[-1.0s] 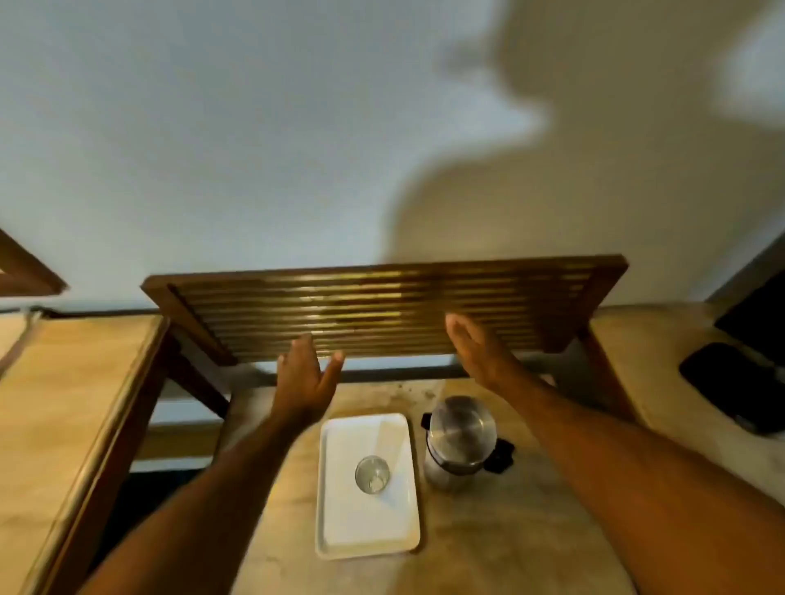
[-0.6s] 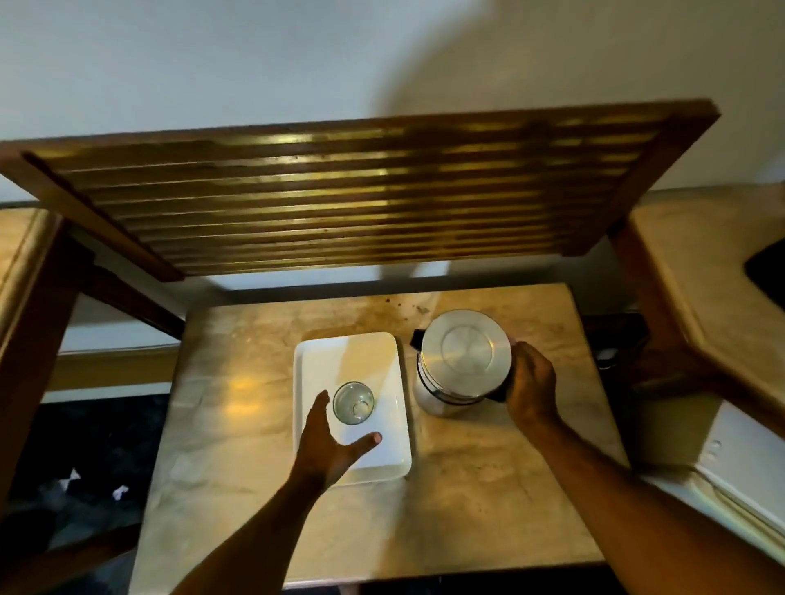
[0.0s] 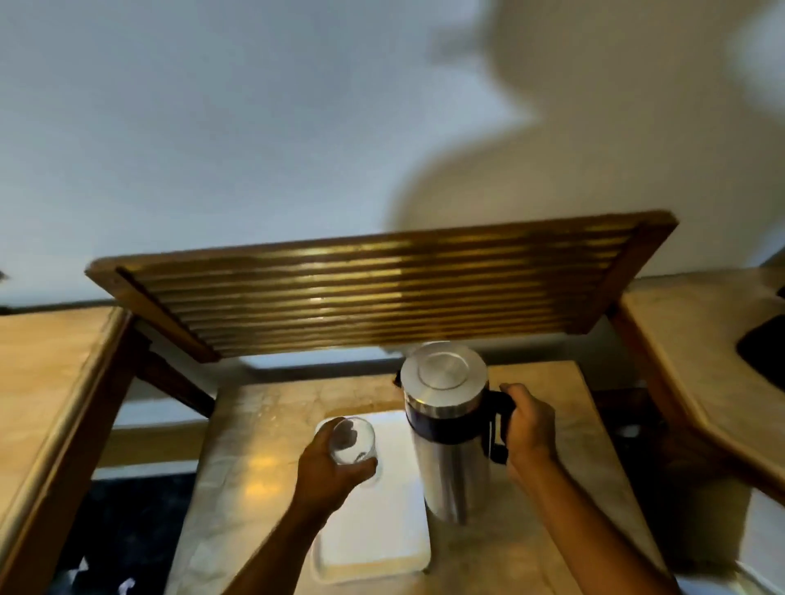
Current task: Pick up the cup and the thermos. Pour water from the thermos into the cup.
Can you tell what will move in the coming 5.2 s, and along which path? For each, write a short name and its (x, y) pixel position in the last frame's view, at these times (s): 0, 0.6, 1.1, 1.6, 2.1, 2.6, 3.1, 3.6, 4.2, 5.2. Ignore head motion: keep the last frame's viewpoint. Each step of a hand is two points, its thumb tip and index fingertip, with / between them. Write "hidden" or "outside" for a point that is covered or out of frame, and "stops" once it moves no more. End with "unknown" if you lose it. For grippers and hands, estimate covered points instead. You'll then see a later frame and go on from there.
clear drinking glass: (355, 449) outside hidden hidden hidden hidden hidden hidden hidden hidden
left hand: (376, 467)/(354, 430) outside unknown

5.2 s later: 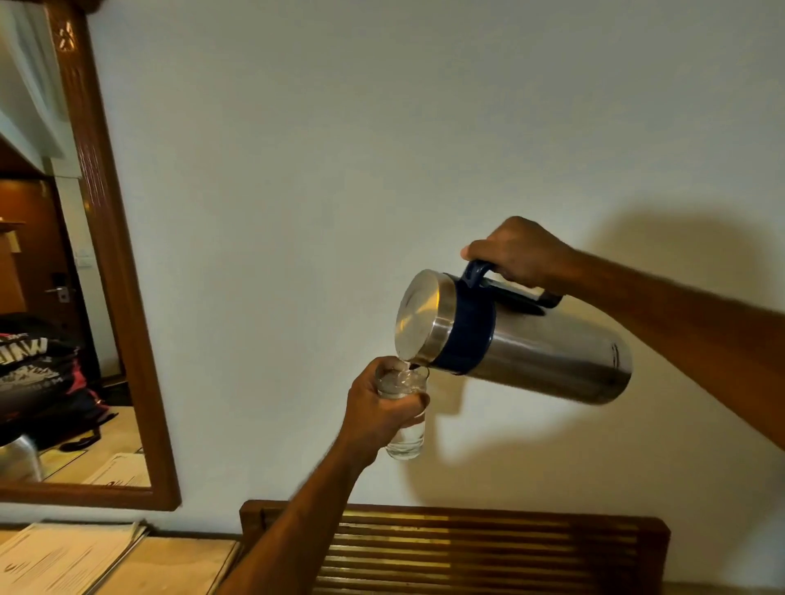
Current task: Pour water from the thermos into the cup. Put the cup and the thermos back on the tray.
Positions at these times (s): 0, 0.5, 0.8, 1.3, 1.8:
clear drinking glass: (404, 412) (415, 464) outside outside outside
steel thermos with blue handle: (509, 341) (500, 466) outside outside outside
left hand: (427, 403)/(411, 372) (436, 473)/(420, 428) outside/(425, 569) outside outside
right hand: (463, 252)/(493, 274) (555, 401)/(560, 435) (573, 572)/(565, 592) outside outside

